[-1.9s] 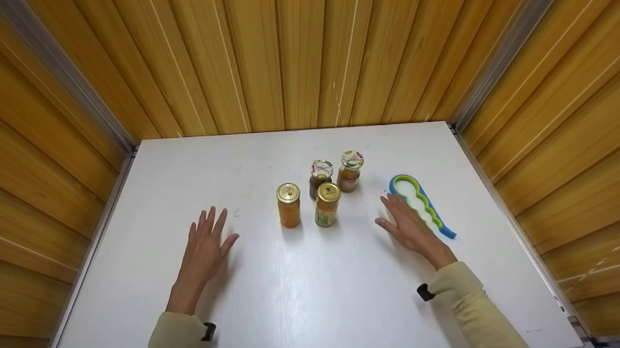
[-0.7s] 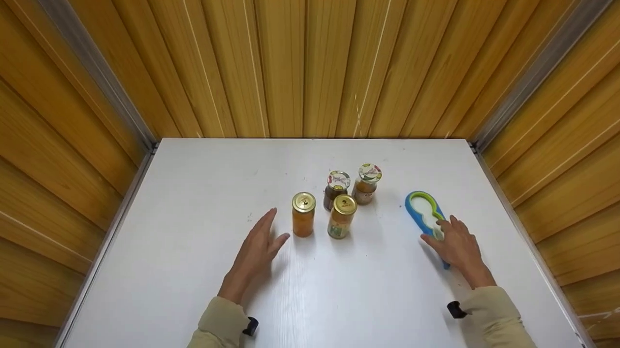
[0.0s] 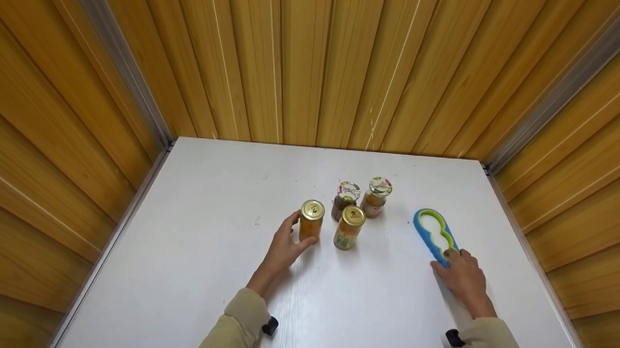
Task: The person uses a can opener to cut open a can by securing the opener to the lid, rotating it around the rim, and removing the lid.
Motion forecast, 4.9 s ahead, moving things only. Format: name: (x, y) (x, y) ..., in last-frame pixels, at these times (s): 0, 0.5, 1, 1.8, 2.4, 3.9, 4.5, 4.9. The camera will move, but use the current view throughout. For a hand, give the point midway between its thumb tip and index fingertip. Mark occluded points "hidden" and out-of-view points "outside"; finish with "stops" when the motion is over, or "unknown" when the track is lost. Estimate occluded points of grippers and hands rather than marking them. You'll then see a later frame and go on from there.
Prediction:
blue and green jar opener: (438, 237) (437, 236) (435, 236) (422, 226) (405, 227) (320, 245) stops
glass jar of orange preserves: (310, 225) (310, 224) (310, 224) (308, 236) (307, 252) (322, 255) stops
gold metal jar lid: (313, 210) (313, 210) (312, 210) (311, 222) (311, 239) (327, 243) stops
left hand: (313, 226) (319, 221) (322, 218) (322, 231) (321, 248) (334, 251) stops
right hand: (445, 261) (445, 261) (444, 259) (437, 251) (417, 251) (342, 269) (343, 259) (345, 258)

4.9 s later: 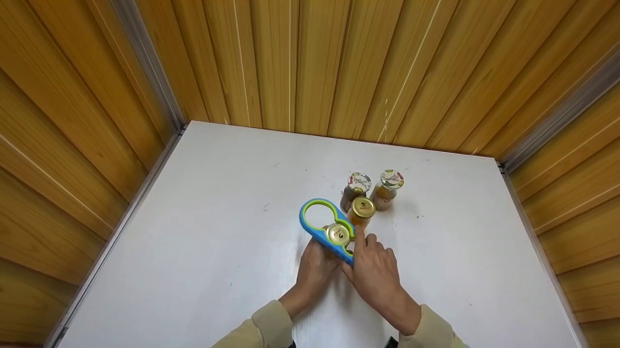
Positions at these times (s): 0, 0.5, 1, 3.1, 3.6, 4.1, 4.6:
blue and green jar opener: (333, 231) (335, 232) (336, 232) (329, 284) (348, 280) (359, 280) (361, 278)
glass jar of orange preserves: (331, 247) (333, 249) (334, 249) (328, 283) (308, 268) (284, 221) (276, 190)
gold metal jar lid: (337, 234) (339, 234) (341, 237) (337, 280) (358, 278) (366, 280) (369, 278)
left hand: (342, 244) (347, 243) (350, 246) (329, 297) (317, 277) (293, 221) (283, 185)
right hand: (353, 249) (364, 252) (366, 254) (357, 279) (377, 281) (387, 283) (390, 283)

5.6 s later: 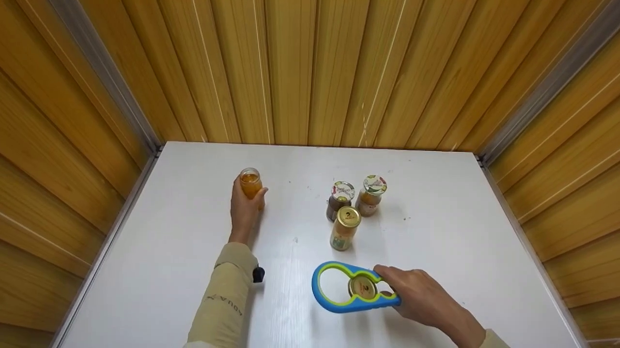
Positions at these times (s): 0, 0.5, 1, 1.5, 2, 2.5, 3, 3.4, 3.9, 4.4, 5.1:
blue and green jar opener: (355, 288) (355, 286) (355, 280) (346, 269) (342, 272) (338, 279) (337, 284) (338, 281) (346, 279) stops
gold metal jar lid: (362, 287) (363, 287) (362, 280) (354, 270) (349, 273) (345, 280) (343, 285) (325, 286) (261, 246) (241, 219) (256, 224)
left hand: (259, 184) (251, 188) (257, 207) (315, 239) (339, 266) (347, 275) (348, 281) (331, 283) (269, 252) (245, 227) (258, 230)
right hand: (384, 292) (385, 291) (385, 286) (376, 275) (368, 279) (362, 285) (359, 287) (361, 286) (367, 287) stops

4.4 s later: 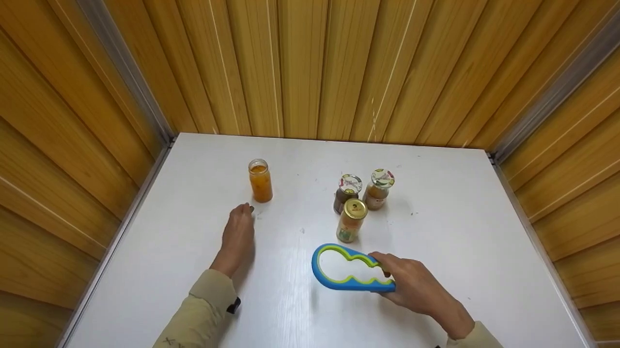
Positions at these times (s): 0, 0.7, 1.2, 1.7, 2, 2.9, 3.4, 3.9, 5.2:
blue and green jar opener: (353, 270) (355, 268) (360, 267) (372, 257) (380, 247) (376, 216) (368, 210) (357, 207) (349, 211)
gold metal jar lid: (250, 208) (264, 214) (258, 216) stops
left hand: (253, 216) (266, 220) (267, 218) (264, 215) (266, 208) (334, 221) (350, 223) (356, 218) (362, 219)
right hand: (374, 278) (377, 278) (380, 277) (393, 268) (401, 259) (402, 228) (394, 222) (383, 219) (375, 224)

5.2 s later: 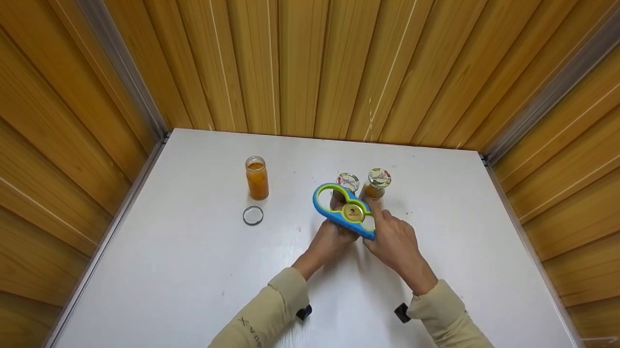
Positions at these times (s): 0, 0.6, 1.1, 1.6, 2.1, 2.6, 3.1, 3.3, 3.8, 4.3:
blue and green jar opener: (347, 210) (347, 226) (345, 236) (345, 242) (343, 249) (339, 267) (335, 274) (332, 278) (333, 274) (354, 260)
glass jar with green label: (348, 225) (346, 243) hidden hidden hidden hidden (337, 283) (337, 284) (337, 283) (330, 263)
gold metal jar lid: (353, 213) (353, 231) (351, 242) (350, 248) (348, 255) (347, 271) (344, 274) (342, 274) (342, 270) (363, 258)
left hand: (359, 218) (360, 238) (360, 249) (361, 256) (361, 266) (358, 287) (318, 274) (317, 275) (312, 264) (338, 276)
right hand: (372, 222) (370, 249) (368, 264) (372, 271) (371, 279) (370, 284) (367, 275) (364, 272) (364, 267) (381, 261)

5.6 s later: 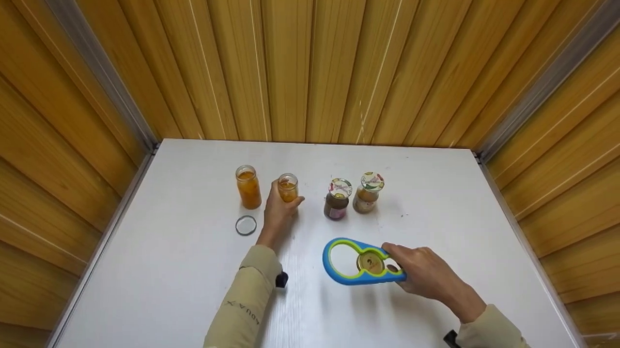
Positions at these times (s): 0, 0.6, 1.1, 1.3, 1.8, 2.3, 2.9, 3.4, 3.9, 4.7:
blue and green jar opener: (363, 262) (366, 261) (369, 261) (369, 261) (365, 261) (367, 248) (358, 251) (354, 259) (348, 264) (353, 261)
gold metal jar lid: (370, 262) (373, 261) (377, 261) (375, 261) (372, 261) (374, 249) (366, 252) (361, 258) (356, 264) (340, 267)
left hand: (297, 192) (296, 185) (295, 183) (293, 186) (285, 198) (320, 218) (350, 246) (358, 256) (360, 263) (346, 267)
right hand: (390, 268) (394, 267) (398, 268) (398, 269) (394, 267) (396, 256) (386, 258) (380, 263) stops

